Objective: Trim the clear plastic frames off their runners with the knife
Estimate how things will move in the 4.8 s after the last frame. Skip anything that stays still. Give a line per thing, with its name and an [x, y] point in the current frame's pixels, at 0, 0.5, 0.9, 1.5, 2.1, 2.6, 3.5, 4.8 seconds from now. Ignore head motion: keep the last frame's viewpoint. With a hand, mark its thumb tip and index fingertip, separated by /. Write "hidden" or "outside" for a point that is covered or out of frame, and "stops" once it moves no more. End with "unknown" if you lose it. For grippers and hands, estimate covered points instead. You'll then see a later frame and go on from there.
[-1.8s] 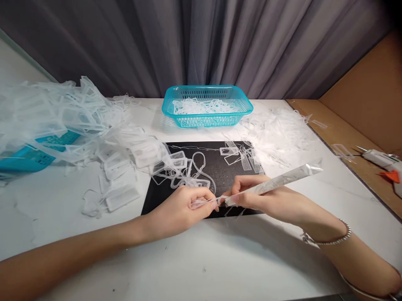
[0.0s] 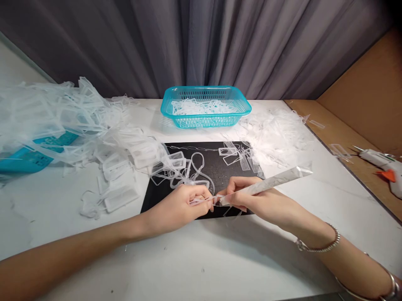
craft knife with long white wrapped handle: [265, 185] [272, 207] [273, 195] [272, 194] [273, 196] [272, 201] [271, 203] [268, 188]
right hand: [227, 197]/[238, 205] [230, 211]/[233, 217] [228, 201]/[236, 211] [226, 201]/[235, 210] [226, 200]/[235, 209] [225, 202]/[233, 210] [227, 202]/[235, 209] [230, 197]/[239, 205]

